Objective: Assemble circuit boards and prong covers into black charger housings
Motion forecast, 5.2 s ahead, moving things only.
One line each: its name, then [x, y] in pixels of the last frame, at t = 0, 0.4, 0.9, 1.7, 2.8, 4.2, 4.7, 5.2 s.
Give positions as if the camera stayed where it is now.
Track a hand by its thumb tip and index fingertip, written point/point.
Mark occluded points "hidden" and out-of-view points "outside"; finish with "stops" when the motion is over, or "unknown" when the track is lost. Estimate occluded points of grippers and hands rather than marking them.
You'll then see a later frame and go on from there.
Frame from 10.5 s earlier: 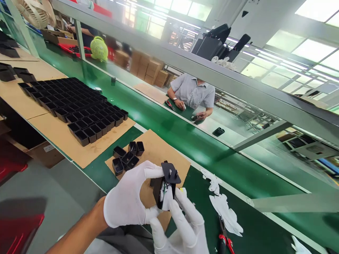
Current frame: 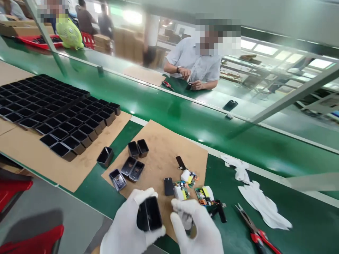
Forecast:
black charger housing: [150, 214] [147, 209] [148, 211] [149, 213] [151, 214] [159, 218] [168, 232] [161, 224]
green circuit board with wired prong cover: [181, 192] [182, 196] [182, 195] [175, 183] [167, 183] [195, 215] [193, 234] [192, 252]
left hand: [153, 221]/[154, 191] [151, 214]/[150, 187] [151, 218]/[151, 189] [151, 223]/[155, 194] [151, 221]/[156, 194] [159, 236]/[162, 195] [175, 237]/[175, 201] [153, 215]/[163, 196]

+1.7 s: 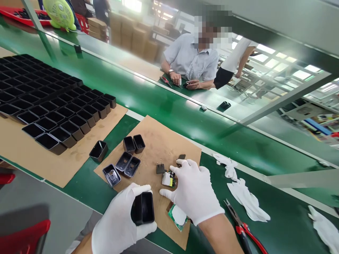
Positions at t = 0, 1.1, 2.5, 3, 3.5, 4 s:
black charger housing: [143, 209] [145, 209] [153, 213] [164, 229] [156, 221] [150, 228]
green circuit board with wired prong cover: [169, 179] [162, 179] [192, 212] [189, 230] [186, 246] [184, 247]
left hand: [144, 218]/[149, 190] [145, 216]/[150, 190] [152, 231]/[157, 192] [169, 232]/[171, 198] [149, 212]/[158, 193] [161, 250]/[155, 203]
right hand: [162, 190]/[169, 169] [169, 188]/[161, 175] [204, 228]/[188, 184] unknown

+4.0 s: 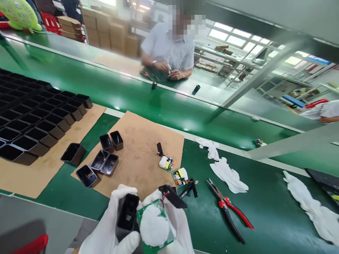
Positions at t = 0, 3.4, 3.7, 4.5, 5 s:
black charger housing: [128, 215] [131, 219] [129, 219] [131, 216] [137, 208]
green circuit board with wired prong cover: [155, 225] hidden [139, 223] [133, 215] [141, 208]
left hand: [137, 233]/[135, 192] [146, 224]/[145, 192] [145, 222]/[144, 190] [146, 225]/[144, 184] [155, 217]/[145, 180]

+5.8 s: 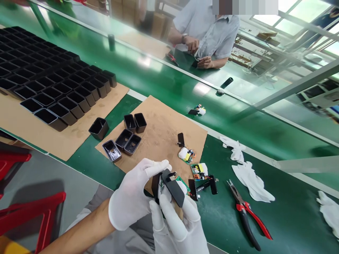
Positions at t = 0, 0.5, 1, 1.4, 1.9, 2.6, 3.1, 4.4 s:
black charger housing: [156, 186] [156, 177] [172, 188] [185, 197] [157, 174] [169, 183] [178, 190] [152, 187]
green circuit board with wired prong cover: [165, 189] [164, 176] [181, 173] [194, 171] [162, 173] hidden hidden [164, 189]
left hand: [165, 188]/[171, 164] [153, 180]/[165, 158] [149, 180]/[151, 161] [146, 178]/[149, 162] [136, 171]/[140, 160] [137, 172]/[141, 162] [138, 174]/[142, 165] [152, 188]/[161, 171]
right hand: [155, 204]/[156, 194] [160, 188]/[162, 182] unknown

